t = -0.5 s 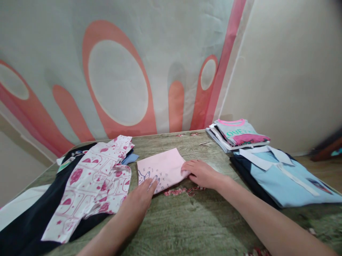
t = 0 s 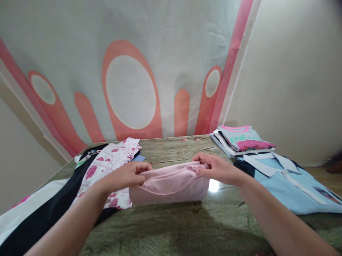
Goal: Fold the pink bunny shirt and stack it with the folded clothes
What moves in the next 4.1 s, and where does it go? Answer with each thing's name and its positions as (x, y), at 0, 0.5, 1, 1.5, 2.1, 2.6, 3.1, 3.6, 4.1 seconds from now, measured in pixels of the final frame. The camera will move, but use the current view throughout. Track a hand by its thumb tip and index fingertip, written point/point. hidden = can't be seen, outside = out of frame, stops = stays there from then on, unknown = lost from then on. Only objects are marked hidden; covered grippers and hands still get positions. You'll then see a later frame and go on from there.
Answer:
light pink bunny shirt: (170, 185) (176, 200) (177, 200) (177, 201) (186, 203) (185, 203) (178, 199) stops
left hand: (143, 184)/(151, 182) (155, 171)/(152, 175) (156, 172)/(152, 177) (164, 168)/(165, 168) (195, 172)/(193, 174) (192, 171)/(192, 171) (146, 170)/(145, 174) (155, 173)/(153, 175) (155, 175)/(157, 172)
right hand: (196, 173)/(193, 169) (199, 168)/(198, 169) (195, 171)/(199, 172) (193, 170)/(194, 170) (196, 169)/(191, 166) (195, 169)/(202, 174) (195, 171)/(198, 175) (195, 171)/(197, 174) (194, 174)/(194, 171)

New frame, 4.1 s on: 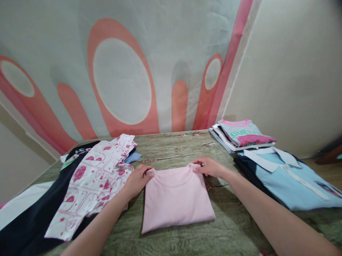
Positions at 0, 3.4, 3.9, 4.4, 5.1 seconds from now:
light pink bunny shirt: (176, 197) (292, 179) stops
white shirt with magenta print: (95, 178) (95, 178) (84, 182) (93, 181) (172, 184)
left hand: (153, 173)/(154, 170) (224, 197)/(231, 196) (119, 160)/(115, 153) (129, 152)/(129, 155) (158, 170)/(158, 168)
right hand: (194, 171)/(194, 168) (305, 154)/(311, 155) (185, 163)/(182, 158) (186, 163)/(182, 159) (189, 153)/(186, 152)

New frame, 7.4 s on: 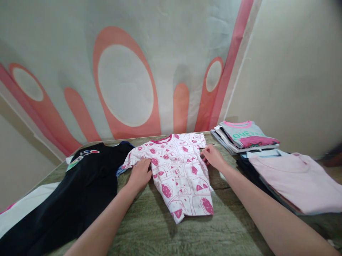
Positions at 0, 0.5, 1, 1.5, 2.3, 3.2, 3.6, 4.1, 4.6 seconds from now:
white shirt with magenta print: (177, 171) (180, 164) (179, 162) (176, 168) (172, 171) (170, 171) (170, 172) (170, 172) (173, 175)
left hand: (151, 170)/(154, 165) (139, 164)/(139, 165) (151, 159)/(152, 156) (150, 160)/(154, 158) (142, 162)/(136, 151) (174, 186)/(177, 172) (174, 185)/(177, 171) (160, 169)/(162, 167) (157, 167)/(159, 166)

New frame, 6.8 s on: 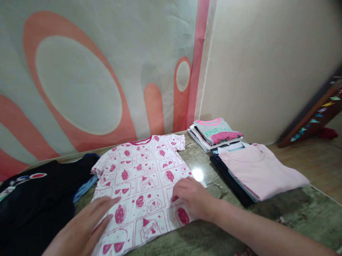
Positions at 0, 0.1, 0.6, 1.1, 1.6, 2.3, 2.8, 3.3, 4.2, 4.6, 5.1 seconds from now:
white shirt with magenta print: (143, 187) (142, 188) (142, 188) (142, 186) (140, 186) (136, 184) stops
left hand: (115, 221)/(126, 202) (132, 221)/(141, 198) (154, 224)/(159, 201) (154, 226)/(159, 201) (142, 207)/(150, 193) (153, 218)/(153, 208) (149, 215)/(152, 211) stops
right hand: (183, 197)/(176, 200) (198, 184)/(187, 187) (181, 189)/(171, 181) (164, 234)/(157, 204) (170, 226)/(155, 223) (175, 194)/(169, 190) stops

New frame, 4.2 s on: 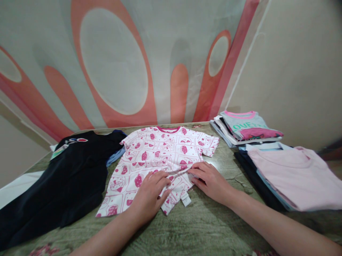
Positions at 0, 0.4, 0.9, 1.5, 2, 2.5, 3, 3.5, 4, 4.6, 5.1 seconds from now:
white shirt with magenta print: (157, 164) (157, 164) (157, 163) (157, 163) (157, 163) (157, 163) (157, 164) (157, 163) (171, 180) (179, 188) (179, 194)
left hand: (168, 191)/(172, 187) (168, 191)/(171, 188) (168, 190)/(171, 187) (168, 191)/(171, 187) (168, 190)/(171, 187) (168, 190)/(172, 187) (168, 190)/(172, 187) (171, 198)/(174, 188) (163, 191)/(164, 194) (161, 188)/(161, 188) (158, 185)/(160, 179)
right hand: (194, 179)/(188, 174) (194, 179)/(188, 174) (194, 179)/(188, 174) (194, 179)/(188, 174) (194, 179)/(188, 174) (194, 179)/(188, 174) (194, 179)/(188, 174) (194, 179)/(188, 174) (200, 169)/(204, 176) (205, 163)/(208, 169) (194, 182)/(197, 187)

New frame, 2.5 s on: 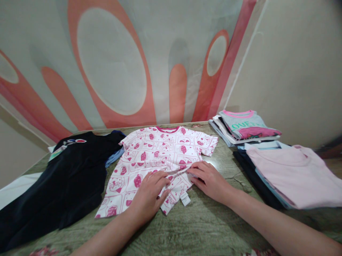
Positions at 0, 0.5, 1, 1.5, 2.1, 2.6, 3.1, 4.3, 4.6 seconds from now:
white shirt with magenta print: (157, 164) (157, 164) (156, 163) (170, 180) (178, 188) (178, 194) (175, 199) (179, 210) (178, 210)
left hand: (168, 190)/(171, 187) (168, 190)/(171, 187) (170, 198)/(173, 188) (162, 191)/(163, 194) (160, 188)/(160, 188) (158, 185)/(159, 179) (157, 185)/(150, 195) (154, 181)/(158, 179) (153, 181)/(158, 179)
right hand: (193, 179)/(187, 174) (193, 179)/(187, 173) (193, 179)/(187, 174) (199, 169)/(203, 175) (204, 162)/(208, 169) (193, 181)/(196, 187) (194, 182)/(192, 185) (199, 172)/(196, 175) (199, 172)/(196, 175)

